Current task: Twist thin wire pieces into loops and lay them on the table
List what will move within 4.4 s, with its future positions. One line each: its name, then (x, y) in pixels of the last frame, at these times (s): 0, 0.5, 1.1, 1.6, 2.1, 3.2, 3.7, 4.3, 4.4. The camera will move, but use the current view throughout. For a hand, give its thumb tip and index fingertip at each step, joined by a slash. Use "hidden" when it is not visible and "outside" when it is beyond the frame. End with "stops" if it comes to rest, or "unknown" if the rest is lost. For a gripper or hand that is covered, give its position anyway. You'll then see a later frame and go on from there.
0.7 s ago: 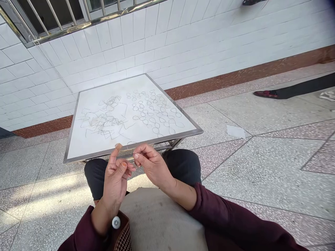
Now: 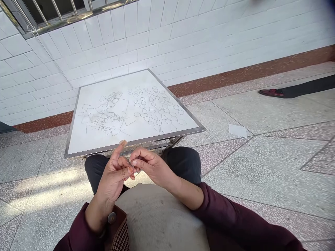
left hand: (133, 167)/(125, 143) (134, 168)/(126, 145) (133, 168)/(126, 147) (132, 167)/(128, 148) stops
right hand: (130, 160)/(132, 162) (130, 163)/(132, 167) (131, 166)/(134, 170) (132, 167)/(134, 170) (136, 163)/(132, 165) (134, 159)/(130, 163) (137, 153)/(133, 156) stops

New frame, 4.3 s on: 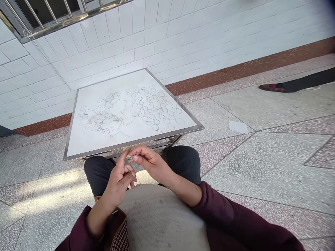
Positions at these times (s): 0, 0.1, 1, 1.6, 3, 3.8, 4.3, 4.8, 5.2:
left hand: (135, 169)/(128, 148) (135, 168)/(126, 148) (124, 160)/(125, 151) (127, 163)/(125, 152) (130, 165)/(126, 152) (125, 162)/(119, 148) (128, 163)/(124, 148) (130, 161)/(127, 148) (131, 159)/(127, 148)
right hand: (132, 155)/(131, 156) (133, 156)/(130, 155) (131, 162)/(133, 165) (133, 160)/(134, 162) (134, 164)/(130, 166) (129, 169)/(128, 160) (133, 161)/(130, 165) (134, 159)/(131, 164) (134, 158)/(132, 162)

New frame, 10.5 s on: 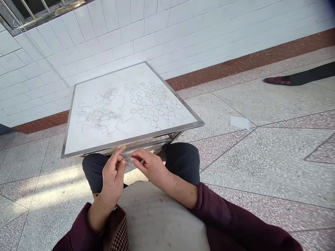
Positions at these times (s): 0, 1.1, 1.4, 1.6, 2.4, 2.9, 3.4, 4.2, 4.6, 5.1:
thin wire piece: (128, 159) (130, 166) (131, 161) (132, 160) (133, 166) (132, 169) (130, 168) (131, 166) stops
left hand: (125, 159)/(124, 148) (130, 166)/(128, 148) (132, 161)/(128, 141) (133, 159)/(128, 139) (134, 170)/(128, 149) (132, 171)/(129, 154) (129, 171)/(129, 156) (133, 173)/(128, 155) (133, 169)/(128, 156) (129, 167)/(126, 156)
right hand: (133, 158)/(132, 160) (131, 165)/(129, 166) (132, 162)/(130, 160) (133, 159)/(133, 159) (133, 159)/(135, 161) (131, 163)/(132, 165) (130, 164)/(133, 166) (131, 161)/(135, 162) (132, 158)/(136, 160) (129, 160)/(132, 162)

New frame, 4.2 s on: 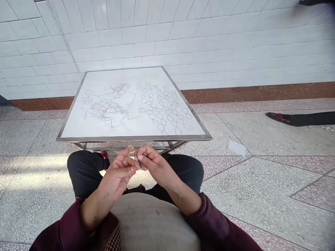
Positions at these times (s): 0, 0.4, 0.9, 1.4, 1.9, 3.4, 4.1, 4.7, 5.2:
left hand: (137, 167)/(132, 149) (137, 164)/(132, 150) (133, 160)/(130, 149) (132, 161)/(130, 150) (135, 162)/(132, 154) (129, 158)/(125, 149) (129, 156)/(126, 147) (128, 154)/(121, 145) (128, 155)/(123, 146)
right hand: (137, 154)/(140, 157) (138, 152)/(140, 155) (134, 153)/(136, 157) (138, 155)/(137, 159) (137, 158)/(134, 159) (136, 162)/(135, 166) (134, 162)/(136, 167) (137, 161)/(135, 158) (138, 159)/(136, 158)

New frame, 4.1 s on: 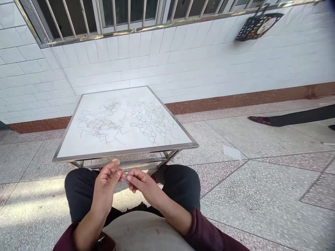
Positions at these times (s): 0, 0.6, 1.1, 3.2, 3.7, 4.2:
thin wire piece: (125, 175) (124, 174) (125, 174) (133, 170) (141, 134) (139, 135)
right hand: (126, 175)/(129, 182) (128, 174)/(128, 172) (129, 172)/(128, 172) (139, 172)/(134, 172) (134, 146)/(137, 133) (130, 149)/(135, 135)

